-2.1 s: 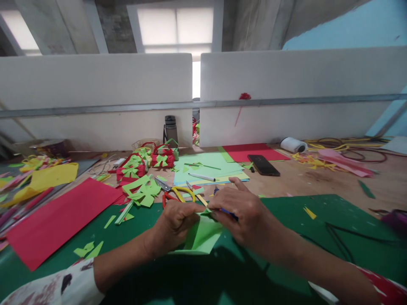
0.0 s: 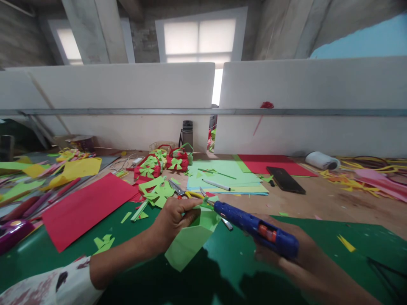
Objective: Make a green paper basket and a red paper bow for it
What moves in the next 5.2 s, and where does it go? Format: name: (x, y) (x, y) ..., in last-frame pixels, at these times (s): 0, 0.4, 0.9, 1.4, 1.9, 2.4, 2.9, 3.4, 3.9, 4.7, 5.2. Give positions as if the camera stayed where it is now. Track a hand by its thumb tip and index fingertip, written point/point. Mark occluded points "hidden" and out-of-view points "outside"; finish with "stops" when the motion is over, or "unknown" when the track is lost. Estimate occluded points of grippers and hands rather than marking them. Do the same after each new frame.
light green paper basket: (191, 236) (187, 241) (184, 243) (184, 242) (183, 242) (182, 240) (182, 241) (183, 240) (190, 242) (203, 255) (203, 258)
blue hot glue gun: (254, 229) (254, 230) (254, 233) (254, 231) (253, 234) (253, 231) (254, 233) (254, 226) (250, 213) (267, 225) (267, 225)
left hand: (199, 210)/(209, 209) (204, 215)/(211, 219) (206, 216)/(208, 219) unknown
right hand: (254, 245)/(240, 226) (254, 251)/(241, 225) (256, 253)/(241, 228) (255, 255)/(242, 231) (257, 256)/(242, 235) (257, 263)/(246, 242) (257, 261)/(245, 242) (260, 243)/(243, 221) (276, 220)/(254, 206) (220, 231)/(222, 239) (219, 236)/(219, 243)

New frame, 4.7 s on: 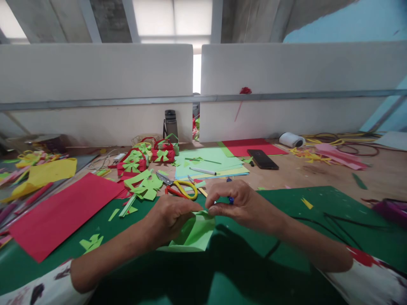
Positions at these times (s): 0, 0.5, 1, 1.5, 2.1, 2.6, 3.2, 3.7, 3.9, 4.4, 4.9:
light green paper basket: (193, 233) (193, 235) (193, 236) (193, 241) (195, 234) (196, 230) (197, 228) (185, 231) (182, 229) (187, 245) (186, 224)
left hand: (194, 210)/(207, 214) (194, 212)/(202, 213) (196, 211)/(198, 215) (197, 214)/(199, 218) (195, 212)/(199, 214) (195, 208)/(199, 214) (198, 205)/(199, 214) (195, 201)/(196, 209) (194, 200)/(194, 209) (196, 213)/(193, 221) (188, 197)/(188, 200)
right hand: (207, 209)/(209, 216) (207, 214)/(206, 219) (209, 209)/(207, 220) (210, 216)/(209, 224) (213, 209)/(209, 220) (209, 210)/(202, 211) (215, 209)/(203, 212) (210, 207)/(203, 211) (209, 207)/(204, 213) (207, 223)/(206, 229) (211, 202)/(202, 198)

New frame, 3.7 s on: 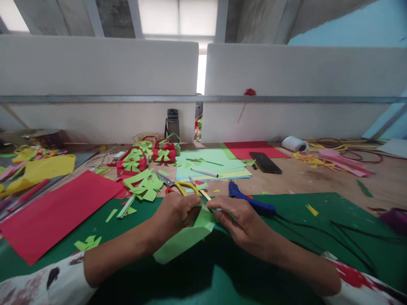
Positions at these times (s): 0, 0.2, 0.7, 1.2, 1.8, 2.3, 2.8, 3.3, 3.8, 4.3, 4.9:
light green paper basket: (186, 236) (184, 234) (188, 251) (187, 229) (170, 214) (170, 214) (170, 214) (170, 214) (170, 214) (170, 214) (178, 221)
long light green paper strip: hidden hidden hidden hidden hidden hidden hidden (111, 183) (203, 170) (207, 206) (210, 216)
left hand: (197, 204)/(198, 213) (197, 204)/(196, 213) (198, 217)/(195, 225) (190, 200)/(190, 203) (135, 190)/(133, 182) (131, 198)/(132, 186) (136, 196)/(136, 182) (96, 162)/(103, 146) (187, 202)/(181, 187) (162, 177)/(167, 173) (171, 206)/(176, 194)
right hand: (214, 212)/(206, 216) (214, 212)/(208, 218) (211, 229)/(210, 236) (215, 206)/(205, 201) (209, 215)/(200, 214) (208, 215)/(201, 211) (208, 217)/(201, 211) (208, 216)/(201, 207) (201, 212)/(193, 210) (206, 209)/(202, 211) (214, 213)/(207, 196)

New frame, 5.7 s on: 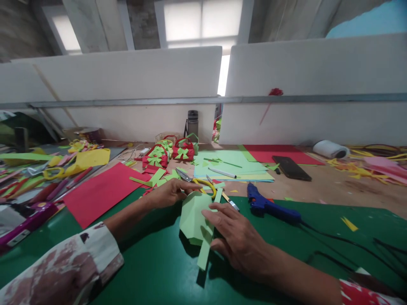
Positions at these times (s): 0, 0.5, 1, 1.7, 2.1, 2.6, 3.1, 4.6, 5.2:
light green paper basket: (195, 217) (206, 233) (208, 212) (209, 230) (207, 218) (209, 231) (201, 207) (197, 200) (198, 201)
blue hot glue gun: (272, 207) (272, 207) (272, 207) (272, 207) (272, 207) (272, 207) (258, 200) (245, 211) (244, 210)
long light green paper strip: (210, 228) (224, 209) stops
left hand: (189, 196)/(203, 189) (198, 201)/(205, 203) (198, 191)/(194, 194) (211, 216)/(207, 223) (210, 203)/(210, 207) (214, 216)/(217, 225) (203, 190)/(203, 197) (200, 184)/(194, 195) (202, 186)/(204, 199)
right hand: (209, 244)/(202, 215) (218, 230)/(206, 211) (227, 203)/(215, 200) (222, 210)/(210, 196) (230, 199)/(220, 196) (225, 215)/(215, 208) (262, 199)/(260, 193) (246, 220)/(232, 196) (246, 217)/(230, 197)

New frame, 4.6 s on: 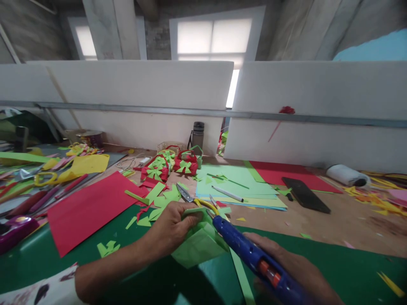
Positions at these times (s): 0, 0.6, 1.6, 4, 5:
light green paper basket: (199, 241) (201, 242) (199, 247) (199, 255) (199, 259)
blue hot glue gun: (259, 261) (258, 260) (253, 258) hidden (250, 255)
left hand: (204, 216)/(196, 230) (206, 219)/(207, 237) (201, 221)/(198, 239) (202, 223)/(193, 236) (201, 224)/(194, 237)

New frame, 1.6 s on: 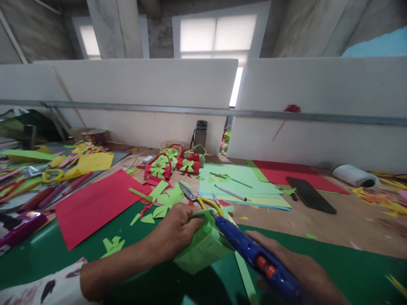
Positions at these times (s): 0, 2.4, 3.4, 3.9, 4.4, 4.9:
light green paper basket: (203, 245) (202, 253) (203, 257) (202, 258) (205, 256) (198, 234)
blue hot glue gun: (257, 258) hidden (255, 254) (251, 250) (281, 215) (293, 245)
left hand: (205, 219)/(201, 237) (205, 221)/(197, 234) (205, 223)/(198, 235) (205, 225)/(195, 236) (207, 220)/(200, 230) (202, 206)/(200, 210)

